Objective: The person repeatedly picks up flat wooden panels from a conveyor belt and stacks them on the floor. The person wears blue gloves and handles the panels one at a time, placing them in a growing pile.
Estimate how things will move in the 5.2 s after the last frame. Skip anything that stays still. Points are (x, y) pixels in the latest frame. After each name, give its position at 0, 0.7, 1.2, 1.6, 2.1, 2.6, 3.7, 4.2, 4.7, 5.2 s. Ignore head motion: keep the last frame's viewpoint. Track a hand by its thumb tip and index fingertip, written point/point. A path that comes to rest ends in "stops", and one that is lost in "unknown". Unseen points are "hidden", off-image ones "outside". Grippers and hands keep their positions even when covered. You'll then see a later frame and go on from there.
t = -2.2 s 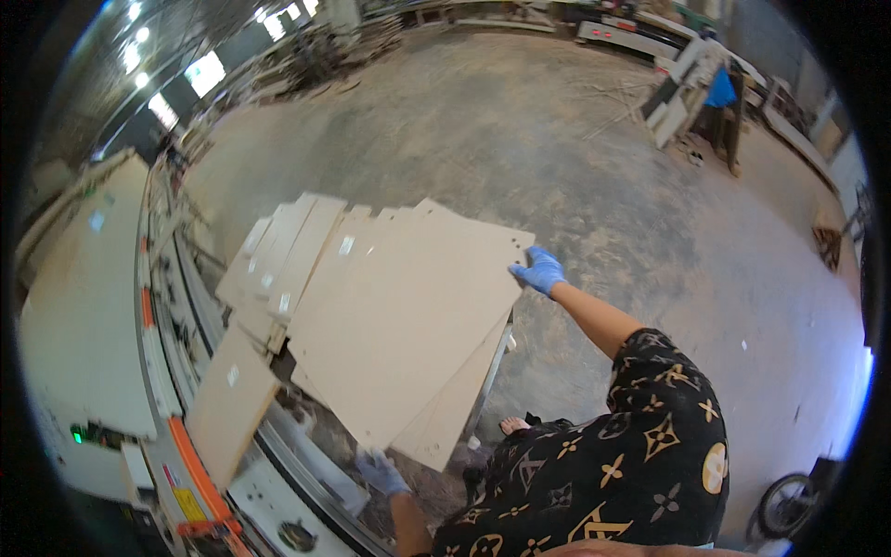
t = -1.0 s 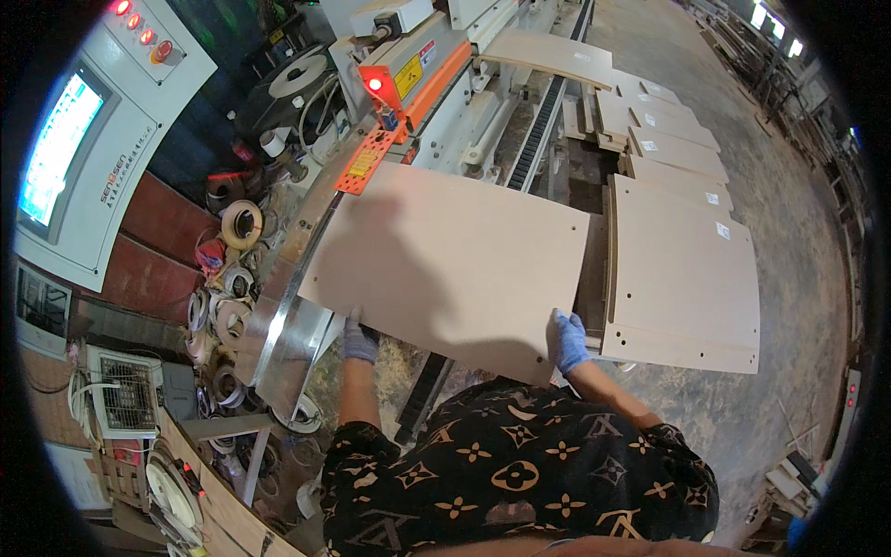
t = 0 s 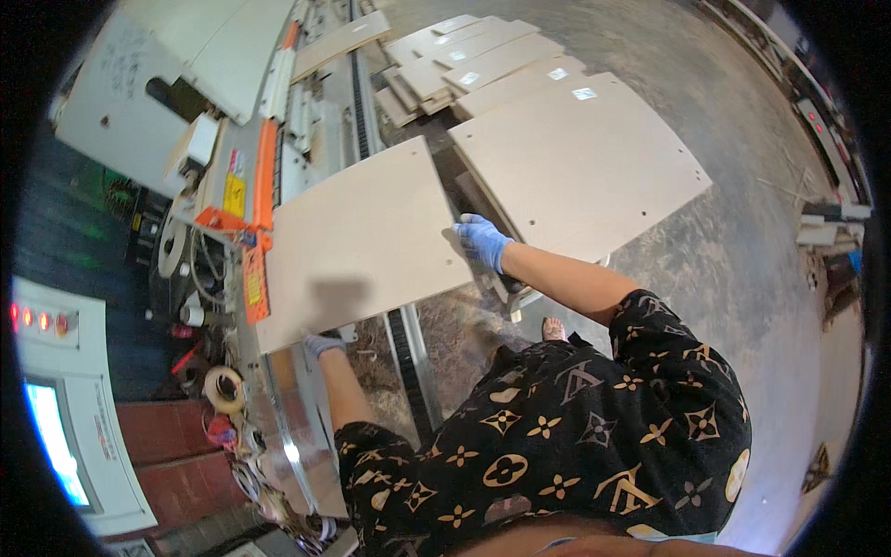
large beige wooden panel: (362, 237) (339, 109) (339, 109) (339, 109) (339, 109) (339, 109) (339, 109) (339, 109) (339, 109) hidden
large beige wooden panel: (578, 170) (568, 164) (570, 168) (540, 230) (413, 307) (378, 315) (359, 234) (337, 34) stops
large beige panel with yellow stain: hidden (573, 164) (573, 164) (573, 164) (573, 164) (573, 164) (573, 164) (565, 170) (560, 172) (524, 203)
left hand: (298, 311)/(309, 297) (508, 273)/(493, 260) (483, 258)/(475, 249) (429, 338)/(423, 332) (333, 411)/(335, 402) (326, 403)/(331, 390) (297, 292)/(314, 281) (453, 281)/(448, 264) (471, 281)/(473, 270) (424, 313)/(422, 308)
right hand: (449, 223)/(454, 218) (672, 163)/(683, 160) (677, 193)/(685, 191) (660, 221)/(664, 225) (549, 244)/(549, 241) (495, 280)/(499, 275) (429, 209)/(429, 209) (667, 186)/(683, 181) (676, 194)/(693, 201) (661, 235)/(666, 237)

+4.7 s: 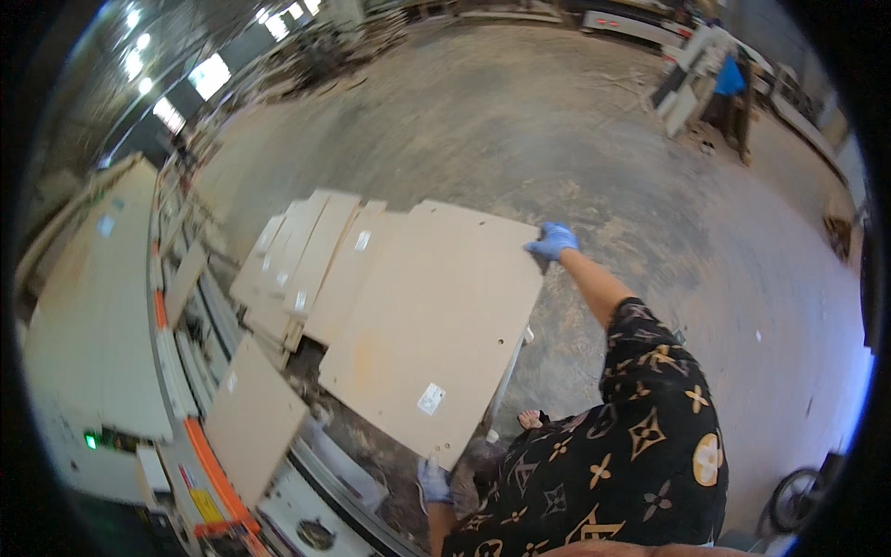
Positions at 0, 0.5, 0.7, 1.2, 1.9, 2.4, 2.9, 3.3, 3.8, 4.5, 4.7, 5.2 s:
large beige panel with yellow stain: (429, 320) (424, 366) (411, 409) (387, 486) (369, 511) (334, 475) (210, 288) stops
large beige wooden panel: hidden (413, 318) (413, 318) (413, 318) (413, 318) (413, 318) (426, 300) (428, 304) (429, 330) (395, 457) (384, 478) (354, 511)
left hand: (434, 454)/(430, 444) (420, 503)/(417, 498) (412, 543)/(411, 536) outside outside outside/(339, 555) (375, 504)/(361, 510) (457, 399)/(438, 400) (426, 439)/(425, 437) outside outside outside
right hand: (528, 247)/(546, 235) (544, 288)/(550, 282) (525, 327)/(535, 319) (491, 420)/(481, 405) (473, 473)/(469, 462) (416, 453)/(417, 445) (468, 281)/(468, 266) (486, 227)/(494, 214) (534, 279)/(541, 268) (484, 360)/(489, 355) (474, 394)/(477, 387) (427, 460)/(430, 450)

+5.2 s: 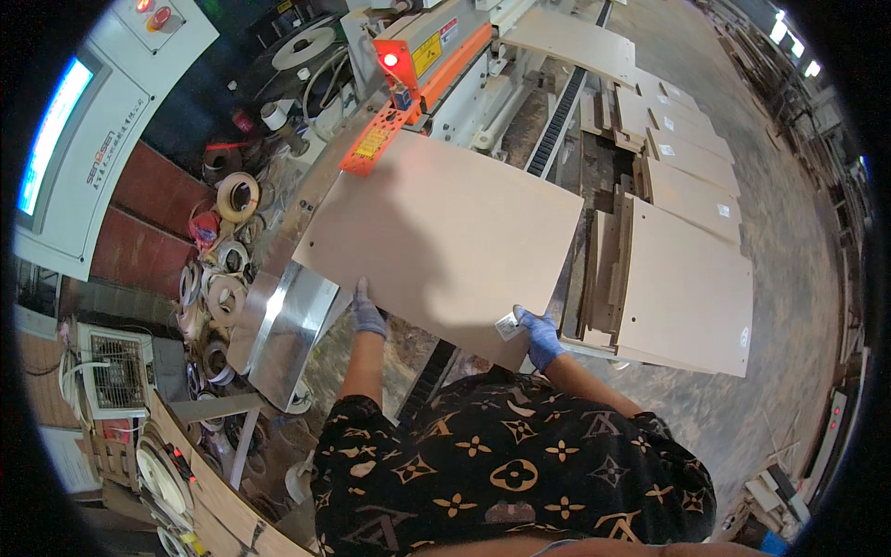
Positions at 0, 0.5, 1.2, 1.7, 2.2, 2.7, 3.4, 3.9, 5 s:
large beige wooden panel: (443, 240) (442, 226) (499, 164) (567, 28) stops
large beige wooden panel: (688, 285) (688, 285) (688, 285) (653, 288) (642, 300) (533, 279) (444, 234) (441, 226) (503, 50)
left hand: (360, 279)/(363, 273) (354, 266)/(364, 262) (404, 189)/(408, 190) (580, 325)/(574, 308) (558, 322)/(555, 320) (392, 293)/(392, 288) (341, 265)/(344, 260) (333, 256)/(341, 249) (555, 277)/(556, 256)
right hand: (515, 307)/(520, 305) (521, 296)/(522, 298) (610, 260)/(612, 256) (726, 352)/(734, 358) (703, 387)/(706, 391) (618, 379)/(616, 376) (519, 333)/(527, 317) (512, 329)/(522, 315) (649, 320)/(659, 318)

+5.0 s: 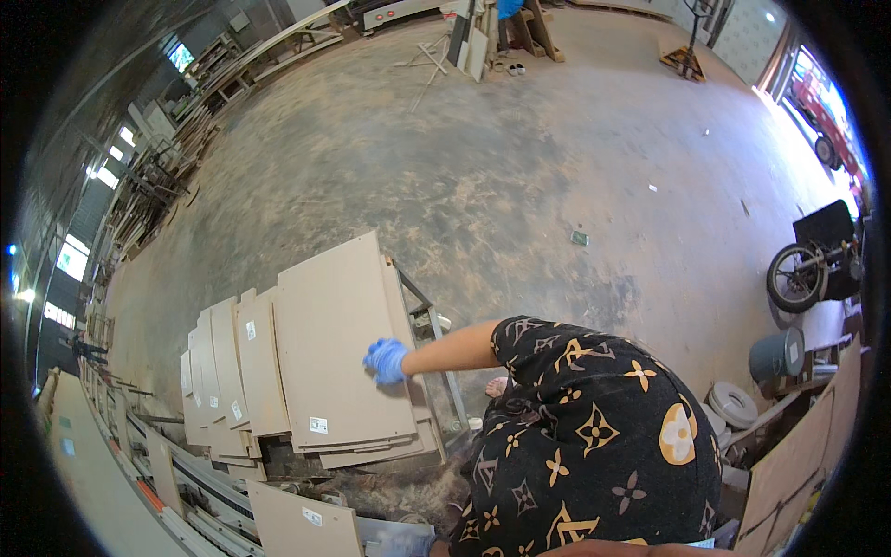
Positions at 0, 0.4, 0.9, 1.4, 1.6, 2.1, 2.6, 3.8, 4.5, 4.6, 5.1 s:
large beige wooden panel: (341, 341) (348, 382) (360, 384) (407, 496) (420, 556) outside outside outside stops
squarish beige wooden panel: hidden hidden hidden (344, 351) (344, 351) (344, 351) (344, 351) (358, 395) (388, 436) (401, 451) (409, 555)
left hand: (391, 486)/(374, 489) (426, 464)/(411, 465) (435, 478)/(430, 478) outside outside outside outside (437, 541)/(418, 545) (420, 522)/(412, 525) (437, 535)/(431, 535) outside
right hand: (377, 383)/(371, 369) (373, 327)/(370, 295) (388, 287)/(390, 262) (457, 385)/(457, 375) (448, 450)/(450, 441) outside/(444, 549) outside (387, 341)/(386, 318) (474, 378)/(478, 364) (487, 391)/(489, 379) (421, 476)/(425, 472)

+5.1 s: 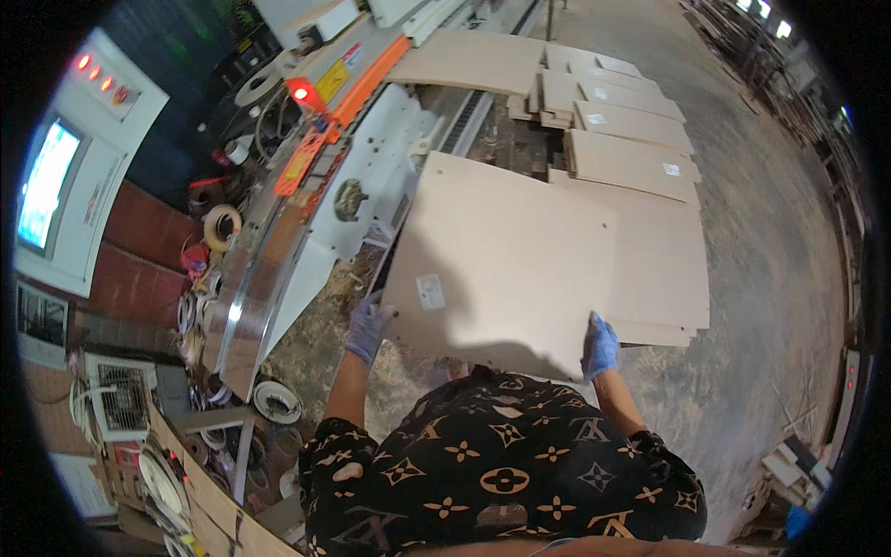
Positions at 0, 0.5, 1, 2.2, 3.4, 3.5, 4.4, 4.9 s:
squarish beige wooden panel: (498, 265) (375, 254) (358, 242) (488, 4) stops
large beige wooden panel: (657, 258) (657, 258) (657, 258) (618, 252) (584, 284) (575, 285) (397, 255) (365, 244)
left hand: (388, 305)/(383, 295) (288, 312)/(295, 304) (298, 290)/(307, 284) (384, 231)/(368, 220) (476, 303)/(471, 296) (461, 300)/(458, 291) (299, 309)/(299, 306) (289, 283)/(304, 276)
right hand: (594, 316)/(590, 317) (440, 286)/(441, 287) (405, 277)/(412, 278) (587, 273)/(597, 274) (651, 372)/(649, 372) (652, 356)/(642, 358) (499, 297)/(499, 296) (441, 293)/(449, 295)

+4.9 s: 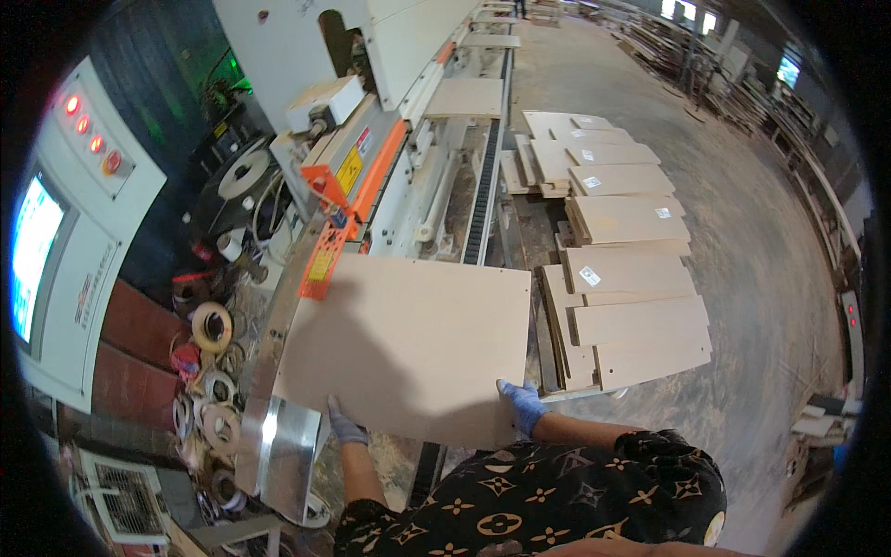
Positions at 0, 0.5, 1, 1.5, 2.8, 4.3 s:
large beige wooden panel: (411, 345) (413, 333) (432, 277) (459, 226) stops
narrow beige wooden board: (640, 320) (640, 320) (640, 320) (640, 319) (623, 322) (422, 280)
left hand: (328, 395)/(339, 384) (327, 386)/(343, 373) (340, 311)/(352, 307) (525, 367)/(508, 347) (529, 318)/(528, 318) (372, 275)/(366, 278)
right hand: (500, 380)/(503, 380) (502, 367)/(492, 369) (504, 299)/(489, 306) (674, 336)/(684, 333) (678, 344)/(684, 346) (501, 284)/(507, 285)

